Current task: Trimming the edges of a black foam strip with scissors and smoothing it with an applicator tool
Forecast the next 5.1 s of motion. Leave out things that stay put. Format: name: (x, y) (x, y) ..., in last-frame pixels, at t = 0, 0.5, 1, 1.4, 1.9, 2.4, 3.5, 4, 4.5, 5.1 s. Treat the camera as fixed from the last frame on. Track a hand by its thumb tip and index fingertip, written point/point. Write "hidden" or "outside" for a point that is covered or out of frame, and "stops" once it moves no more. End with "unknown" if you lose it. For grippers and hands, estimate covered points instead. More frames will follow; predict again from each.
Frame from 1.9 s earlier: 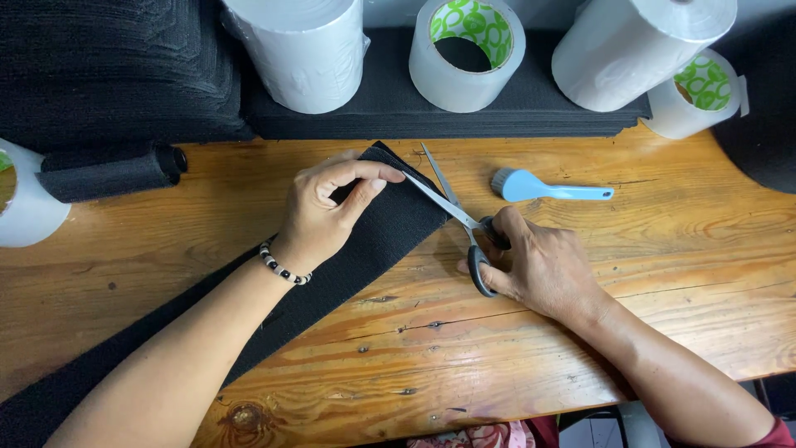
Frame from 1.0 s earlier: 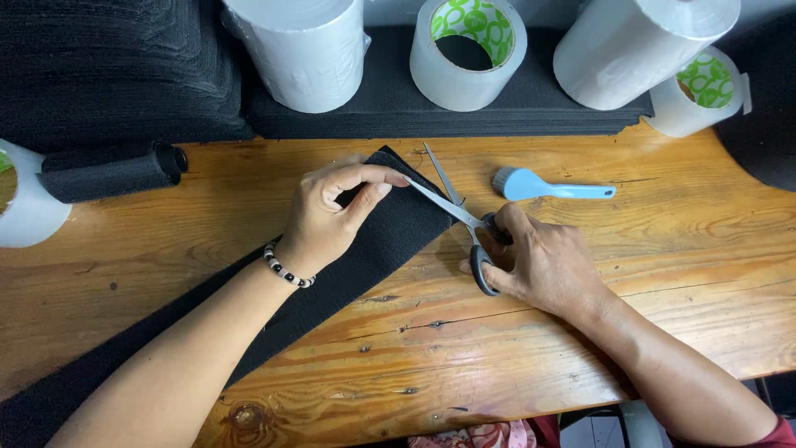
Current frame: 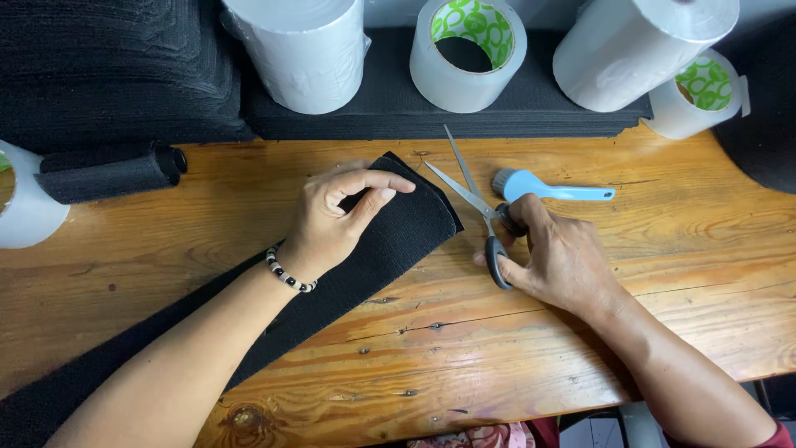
black-handled scissors: (486, 212) (481, 234) (476, 234) stops
left hand: (395, 181)/(412, 185) (388, 175)/(404, 176) stops
right hand: (489, 257)/(511, 225) (497, 281)/(515, 247) (489, 280)/(511, 250) (489, 279)/(509, 247) (487, 276)/(511, 245) (490, 277)/(508, 244) (486, 275)/(509, 248) stops

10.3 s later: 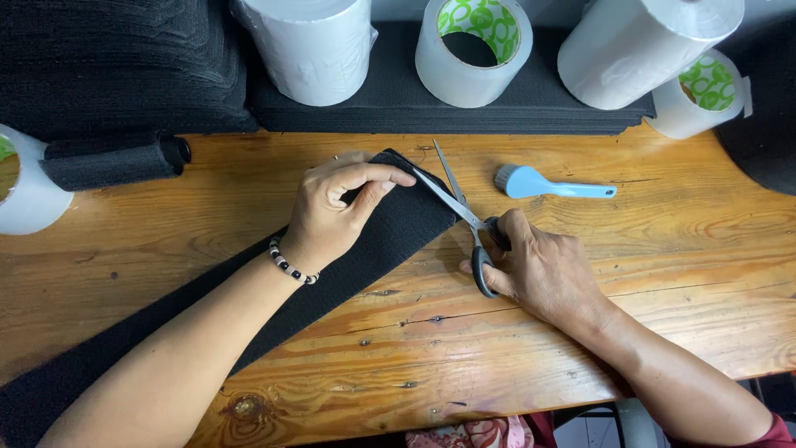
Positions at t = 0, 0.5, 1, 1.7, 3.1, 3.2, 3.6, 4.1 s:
black-handled scissors: (475, 223) (474, 222) (474, 222) (472, 222) (495, 204) (490, 211) (480, 222) (477, 229)
left hand: (392, 170)/(412, 179) (393, 173)/(413, 181) (393, 174)/(412, 182) (394, 174)/(414, 182) (405, 187)/(422, 193) (404, 181)/(421, 187) (386, 165)/(402, 171) (384, 165)/(401, 171)
right hand: (479, 262)/(506, 241) (478, 264)/(505, 238) (480, 262)/(506, 238) (479, 263)/(503, 237) (489, 250)/(515, 224) (486, 253)/(512, 228) (483, 265)/(509, 233) (482, 271)/(507, 239)

